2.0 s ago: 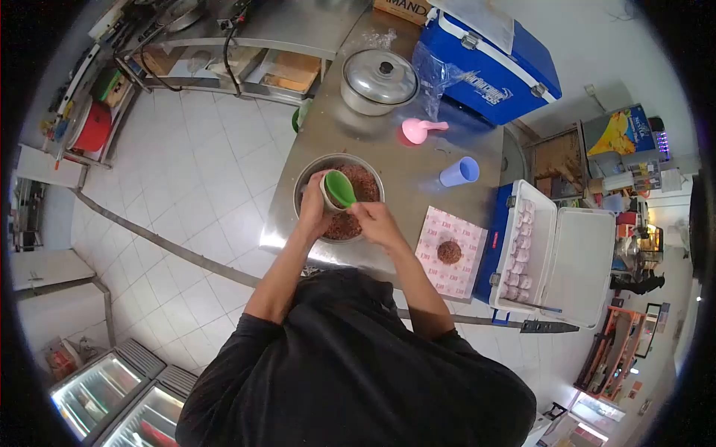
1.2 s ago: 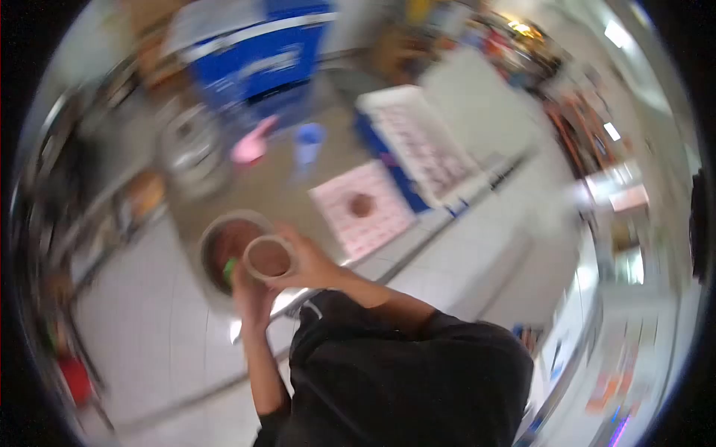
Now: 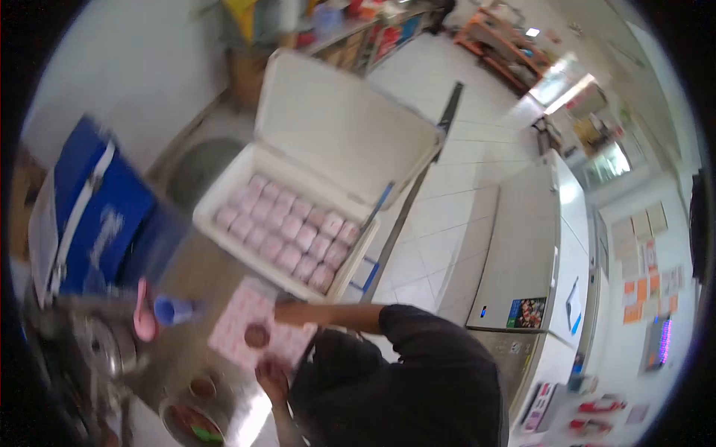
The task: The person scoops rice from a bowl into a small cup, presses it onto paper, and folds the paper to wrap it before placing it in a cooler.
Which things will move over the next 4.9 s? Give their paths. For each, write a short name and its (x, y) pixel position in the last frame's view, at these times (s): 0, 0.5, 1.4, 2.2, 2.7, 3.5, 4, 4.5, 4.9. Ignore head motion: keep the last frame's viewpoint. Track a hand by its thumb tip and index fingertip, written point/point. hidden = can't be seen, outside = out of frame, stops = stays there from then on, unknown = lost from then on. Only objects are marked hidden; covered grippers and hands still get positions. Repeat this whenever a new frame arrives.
left hand: (275, 364)/(275, 361) (271, 367)/(262, 362) (266, 354)/(260, 345) (269, 352)/(257, 338) (266, 350)/(252, 338) (263, 346)/(251, 338) (267, 360)/(257, 352) (247, 353)/(239, 341) (252, 350)/(243, 343)
right hand: (284, 323)/(284, 321) (281, 323)/(279, 317) (256, 338)/(246, 319) (254, 307)/(257, 302) (242, 308)/(237, 302) (239, 330)/(238, 323) (269, 339)/(260, 333) (264, 322)/(264, 317) (262, 326)/(256, 321)

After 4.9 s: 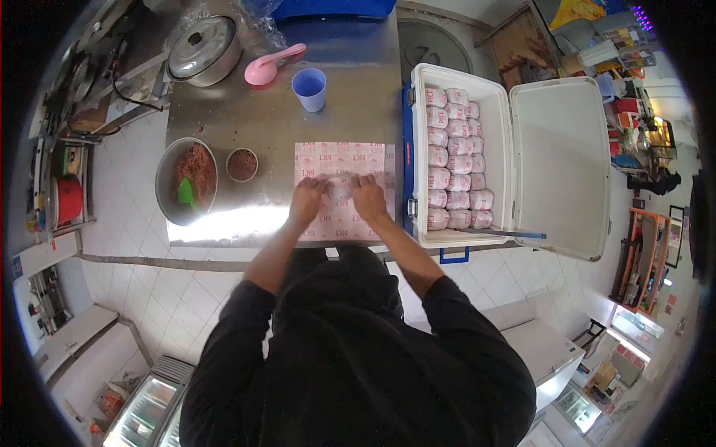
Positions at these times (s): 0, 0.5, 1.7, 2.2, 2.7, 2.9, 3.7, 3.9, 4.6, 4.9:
small white cup: (242, 164) (242, 164) (242, 164) (242, 164) (240, 165) (247, 167) (342, 181) (330, 189) (186, 258) (163, 233)
pink printed paper wrapper with rice portion: (339, 187) (334, 188) (480, 183) hidden hidden hidden hidden hidden hidden hidden
left hand: (323, 192)/(325, 180) (332, 205)/(321, 184) (363, 185)/(360, 175) (285, 222)/(292, 217) (228, 222)/(241, 219) (231, 216)/(244, 216) (353, 196)/(352, 178) (340, 196)/(331, 175) (165, 259)/(178, 250) (145, 229)/(154, 218)
right hand: (356, 189)/(357, 180) (325, 191)/(346, 179) (478, 184)/(473, 174) (467, 180)/(476, 169) (237, 190)/(244, 144) (240, 188)/(253, 148) (380, 262)/(422, 250) (383, 259)/(405, 244) (180, 210)/(184, 206) (169, 194)/(174, 190)

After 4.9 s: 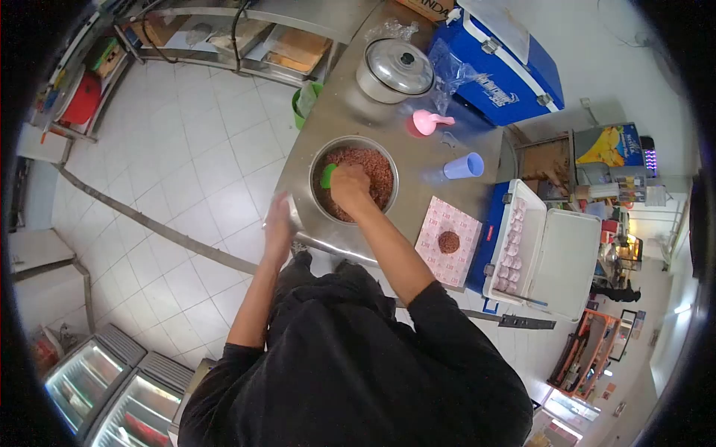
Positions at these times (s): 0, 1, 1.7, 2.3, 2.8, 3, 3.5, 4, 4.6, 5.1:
green plastic rice scoop: (329, 177) (384, 162) (373, 155) (366, 170) (359, 151) (355, 160) (360, 199) (362, 206) (356, 205) (368, 201)
small white cup: (290, 215) (325, 220) (333, 235) (334, 237) (334, 238) (335, 239) (337, 239) (336, 239) (344, 244) (348, 245)
left hand: (284, 202)/(288, 193) (334, 216)/(326, 226) (332, 212)/(331, 223) stops
right hand: (339, 183)/(342, 181) (394, 181)/(394, 179) (388, 165)/(389, 166) (384, 185)/(386, 173) (376, 158)/(376, 156) (367, 178)/(367, 177) (377, 205)/(380, 202) (379, 210)/(379, 205) (377, 213)/(378, 210) (373, 203)/(378, 201)

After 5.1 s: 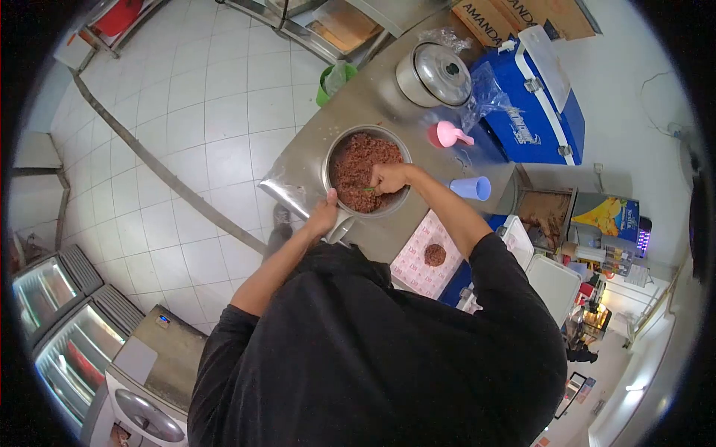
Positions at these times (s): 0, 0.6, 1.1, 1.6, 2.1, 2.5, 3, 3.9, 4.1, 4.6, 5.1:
green plastic rice scoop: (370, 191) (372, 160) (386, 164) (365, 172) (372, 180) (368, 191) stops
small white cup: (340, 228) (366, 167) (369, 164) (372, 171) (339, 155) (429, 226) (404, 226) stops
left hand: (333, 188)/(326, 201) (357, 152)/(369, 150) (361, 147)/(376, 148) (368, 154)/(380, 157) (327, 136)/(347, 138) (390, 192)/(389, 203) (331, 218)/(334, 226) (425, 262)/(422, 257) (424, 271)/(424, 263) (428, 283)/(427, 267) (426, 276)/(429, 264)
right hand: (377, 194)/(383, 194) (383, 189)/(386, 172) (409, 195)/(408, 184) (387, 195)/(384, 203) (386, 191)/(407, 175) (417, 229)/(457, 219) (431, 176)/(451, 171) (442, 283)/(445, 281) (436, 284)/(440, 280) (424, 285)/(430, 278) (439, 281)/(438, 280)

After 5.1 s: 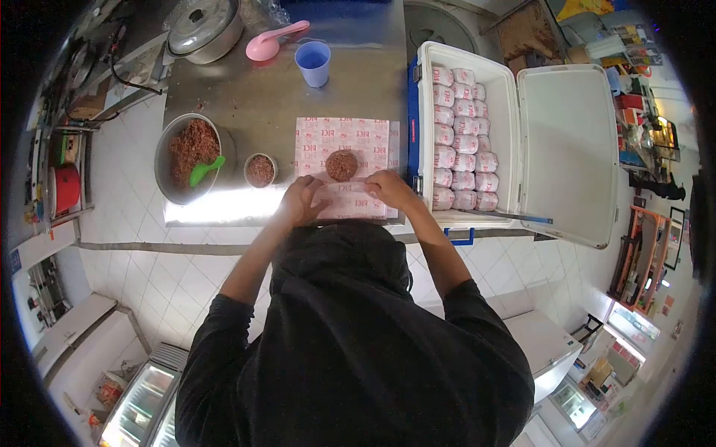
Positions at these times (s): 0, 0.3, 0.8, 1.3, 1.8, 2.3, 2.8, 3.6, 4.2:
pink printed paper wrapper with rice portion: (341, 167) (342, 164) (342, 161) (342, 158) (340, 161) (343, 170) (343, 158) (339, 164) (465, 171)
left hand: (327, 201)/(322, 184) (317, 163)/(314, 159) (346, 194)/(349, 173) (340, 185)/(345, 165) (342, 180)/(340, 163) (330, 184)/(332, 169) (324, 145)/(328, 138) (330, 176)/(328, 161) (460, 152)/(463, 161)
right hand: (366, 192)/(369, 190) (365, 170)/(366, 157) (365, 135)/(367, 127) (363, 141)/(364, 129) (358, 165)/(358, 160) (356, 185)/(357, 174) (363, 146)/(362, 138) (329, 169)/(349, 159) (466, 185)/(478, 160)

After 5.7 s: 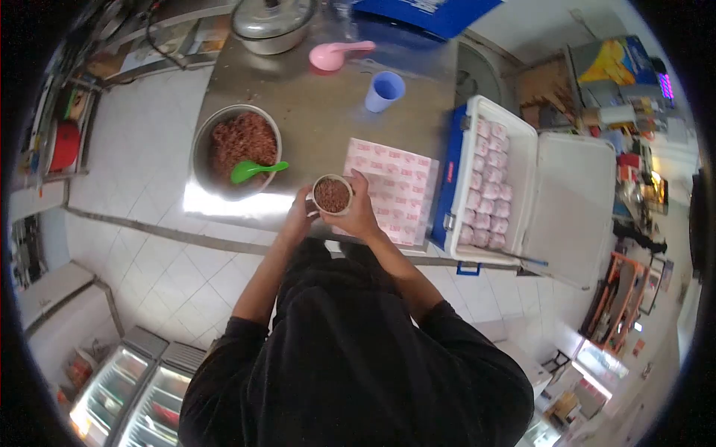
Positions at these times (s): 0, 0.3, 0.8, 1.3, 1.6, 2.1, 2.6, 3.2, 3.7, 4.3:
green plastic rice scoop: (249, 170) (249, 170) (249, 170) (244, 171) (249, 168) (236, 125) (239, 152) (257, 173) (268, 158) (259, 155)
small white cup: (331, 194) (379, 199) (391, 188) (242, 240) (204, 219) (213, 191) (213, 195) (216, 195) (206, 204) (244, 161)
left hand: (306, 189)/(317, 190) (388, 188)/(385, 180) (405, 201)/(406, 180) (233, 232)/(234, 226) (184, 212)/(194, 205) (207, 186)/(207, 183) (204, 189)/(206, 181) (203, 186)/(213, 181) (184, 190)/(191, 182) (225, 150)/(236, 145)
right hand: (323, 214)/(349, 172) (392, 237)/(435, 217) (415, 265)/(435, 254) (270, 187)/(269, 180) (244, 172)/(247, 168) (225, 138)/(228, 126) (227, 162)/(228, 147) (250, 176)/(255, 173) (246, 160)/(252, 161) (256, 180)/(255, 156)

